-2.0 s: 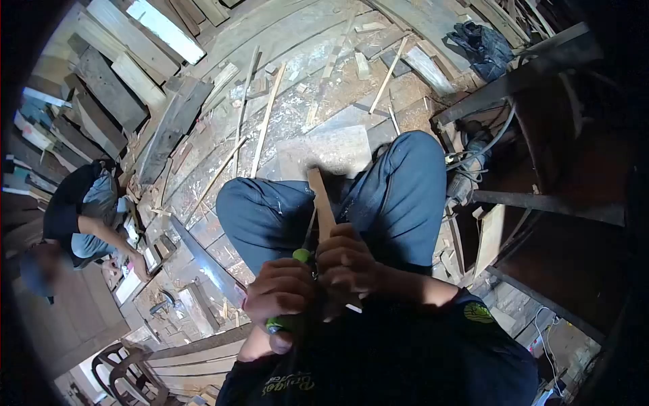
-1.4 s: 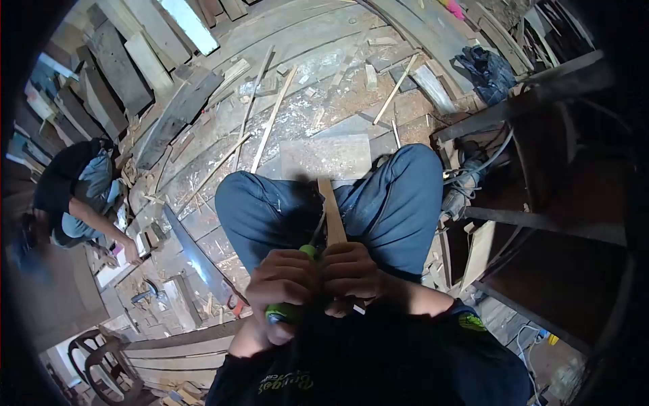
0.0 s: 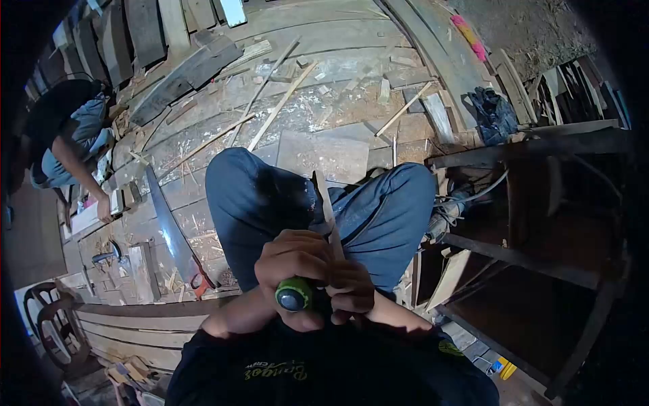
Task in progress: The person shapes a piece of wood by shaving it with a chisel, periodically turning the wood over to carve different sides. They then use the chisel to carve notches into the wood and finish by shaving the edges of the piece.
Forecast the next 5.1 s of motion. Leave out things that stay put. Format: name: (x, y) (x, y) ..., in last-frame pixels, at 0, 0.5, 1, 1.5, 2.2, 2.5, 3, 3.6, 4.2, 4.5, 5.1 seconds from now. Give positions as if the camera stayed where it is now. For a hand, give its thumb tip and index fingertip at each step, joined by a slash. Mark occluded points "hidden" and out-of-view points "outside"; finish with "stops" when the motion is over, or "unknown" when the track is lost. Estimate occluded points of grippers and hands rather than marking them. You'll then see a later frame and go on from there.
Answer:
green-handled chisel: (298, 284) (298, 252) (316, 245) (296, 238) (315, 242) (308, 240) (306, 250) (306, 238) (301, 255) (292, 235) (300, 239)
left hand: (318, 333)/(323, 279) (277, 333)/(307, 294) (316, 329)/(336, 298) (275, 333)/(302, 295) (306, 329)/(329, 297) (289, 333)/(315, 296) (294, 331)/(317, 299) (292, 327)/(321, 293) (322, 277)/(331, 262) (294, 313)/(311, 281) (299, 319)/(318, 289)

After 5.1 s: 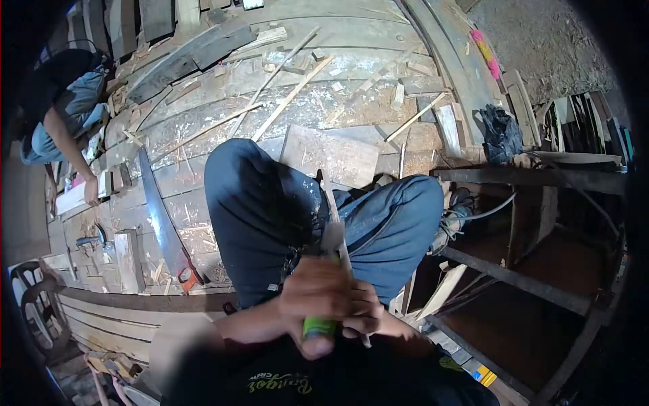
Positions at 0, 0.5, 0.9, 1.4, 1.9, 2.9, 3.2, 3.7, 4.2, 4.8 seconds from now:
green-handled chisel: (329, 259) (323, 269) (314, 250) (311, 252) (312, 245) (336, 261) (321, 269) (343, 273) (342, 271) (341, 255)
left hand: (329, 349)/(343, 312) (310, 351)/(335, 323) (296, 336)/(321, 303) (291, 338)/(313, 309) (280, 309)/(302, 288) (292, 337)/(315, 307) (318, 299)/(328, 278) (303, 367)/(333, 326) (318, 354)/(338, 320) (320, 349)/(338, 313)
right hand: (330, 332)/(339, 319) (330, 333)/(340, 321) (328, 333)/(337, 324) (328, 328)/(338, 323) (315, 325)/(330, 322) (319, 331)/(339, 324) (321, 330)/(340, 324) (335, 327)/(349, 319) (337, 329)/(347, 319) (344, 329)/(352, 318)

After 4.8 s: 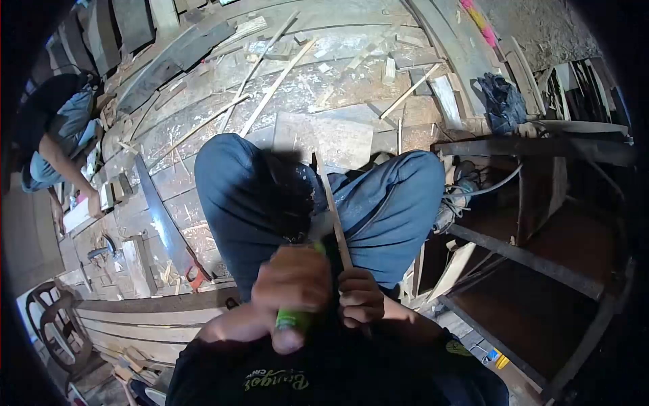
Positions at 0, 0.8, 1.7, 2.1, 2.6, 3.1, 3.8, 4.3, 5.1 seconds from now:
green-handled chisel: (313, 249) (279, 243) (226, 267) (229, 290) (227, 280) (232, 261) (323, 214) (288, 204) (307, 230)
notched wooden slat: (338, 226) (336, 226) (362, 179) (352, 217) (366, 226) (396, 224) (379, 218) stops
left hand: (289, 349)/(317, 309) (206, 300)/(253, 277) (142, 283)/(191, 267) (247, 300)/(243, 237) (249, 278)/(248, 240) (154, 291)/(181, 258) (364, 217)/(347, 212) (324, 208)/(313, 210) (353, 240)/(335, 232)
right hand: (336, 321)/(345, 310) (327, 316)/(340, 312) (551, 229)/(533, 250) (562, 254)/(539, 275) (572, 277)/(549, 290) (447, 280)/(422, 268) (403, 284)/(398, 275) stops

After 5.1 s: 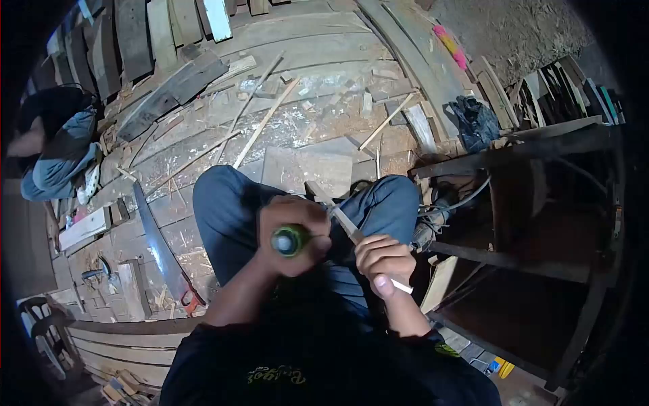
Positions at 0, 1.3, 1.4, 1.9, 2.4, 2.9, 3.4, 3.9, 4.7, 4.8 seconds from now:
green-handled chisel: (292, 235) (267, 238) (290, 233) (279, 247) (273, 254) (268, 232) (292, 216) (318, 231) (229, 256) (245, 250)
notched wooden slat: (351, 229) (346, 227) (348, 227) (346, 224) (346, 223) (362, 177) (366, 128) (472, 143) (361, 225) (357, 225)
left hand: (329, 241)/(314, 237) (308, 243)/(292, 239) (323, 237)/(307, 236) (315, 247)/(302, 246) (307, 250)/(298, 245) (305, 222)/(303, 218) (336, 215)/(331, 195) (363, 231)/(366, 209) (248, 257)/(247, 251) (267, 247)/(261, 251)
right hand: (375, 278)/(372, 276) (382, 277)/(376, 275) (390, 272)/(380, 271) (387, 270)/(379, 270) (384, 272)/(377, 272) (330, 342)/(346, 329) (335, 323)/(291, 327) unknown

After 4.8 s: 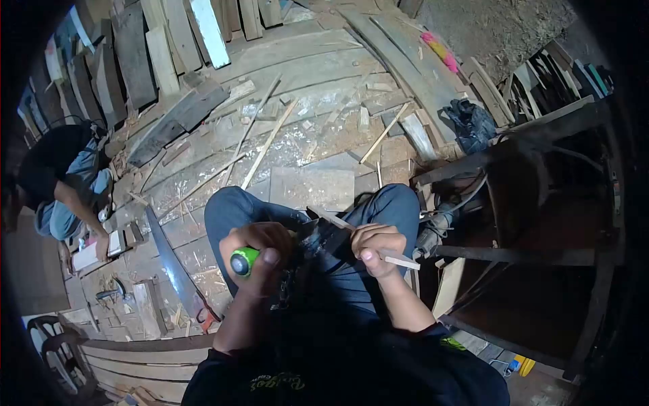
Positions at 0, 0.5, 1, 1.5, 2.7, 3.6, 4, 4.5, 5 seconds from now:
green-handled chisel: (253, 256) (281, 273) (280, 283) (307, 251) (316, 252) (310, 235) (291, 191) (310, 212) (278, 231)
notched wooden slat: (355, 231) (336, 243) (332, 249) (340, 240) (359, 241) (362, 221) (354, 219) (350, 219) (344, 223)
left hand: (272, 252)/(268, 257) (310, 272)/(296, 275) (310, 290)/(295, 290) (320, 297)/(307, 293) (345, 250)/(331, 253) (336, 234)/(322, 236) (293, 222)/(281, 226) (327, 249)/(310, 248) (307, 227)/(294, 232)
right hand: (363, 251)/(364, 255) (328, 284)/(335, 284) (325, 296)/(333, 296) (338, 280)/(344, 284) (376, 269)/(373, 276) (397, 244)/(392, 258) (382, 254)/(378, 258) (379, 248)/(378, 260) (361, 255)/(364, 263)

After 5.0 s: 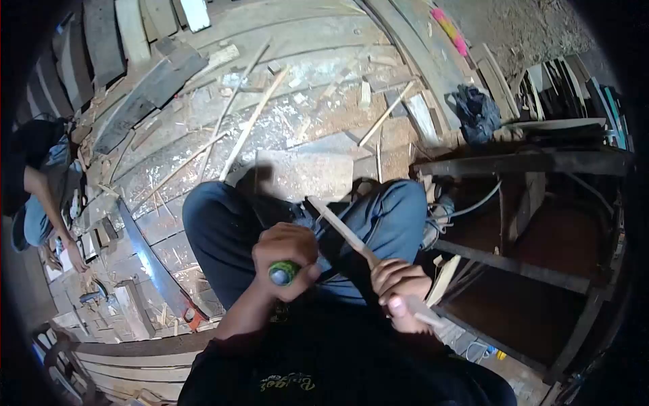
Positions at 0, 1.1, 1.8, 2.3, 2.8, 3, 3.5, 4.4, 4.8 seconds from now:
green-handled chisel: (285, 268) (303, 245) (303, 267) (301, 259) (315, 251) (275, 253) (215, 288) (211, 345) (201, 395)
notched wooden slat: (365, 252) (372, 248) (371, 249) (374, 242) (369, 247) (372, 244) (406, 217) (312, 297) (289, 374)
left hand: (323, 265)/(305, 268) (322, 289)/(300, 287) (340, 267)/(319, 266) (335, 256)/(318, 256) (344, 247)/(330, 248) (312, 248)/(297, 250) (193, 312)/(197, 303) (233, 329)/(219, 317) (144, 392)/(148, 390)
right hand: (389, 298)/(385, 298) (408, 289)/(396, 291) (401, 293)/(390, 292) (413, 273)/(401, 280) (402, 286)/(392, 290) (403, 283)/(395, 288) (462, 203)/(446, 215) (479, 225)/(470, 245) (457, 292)/(427, 281)

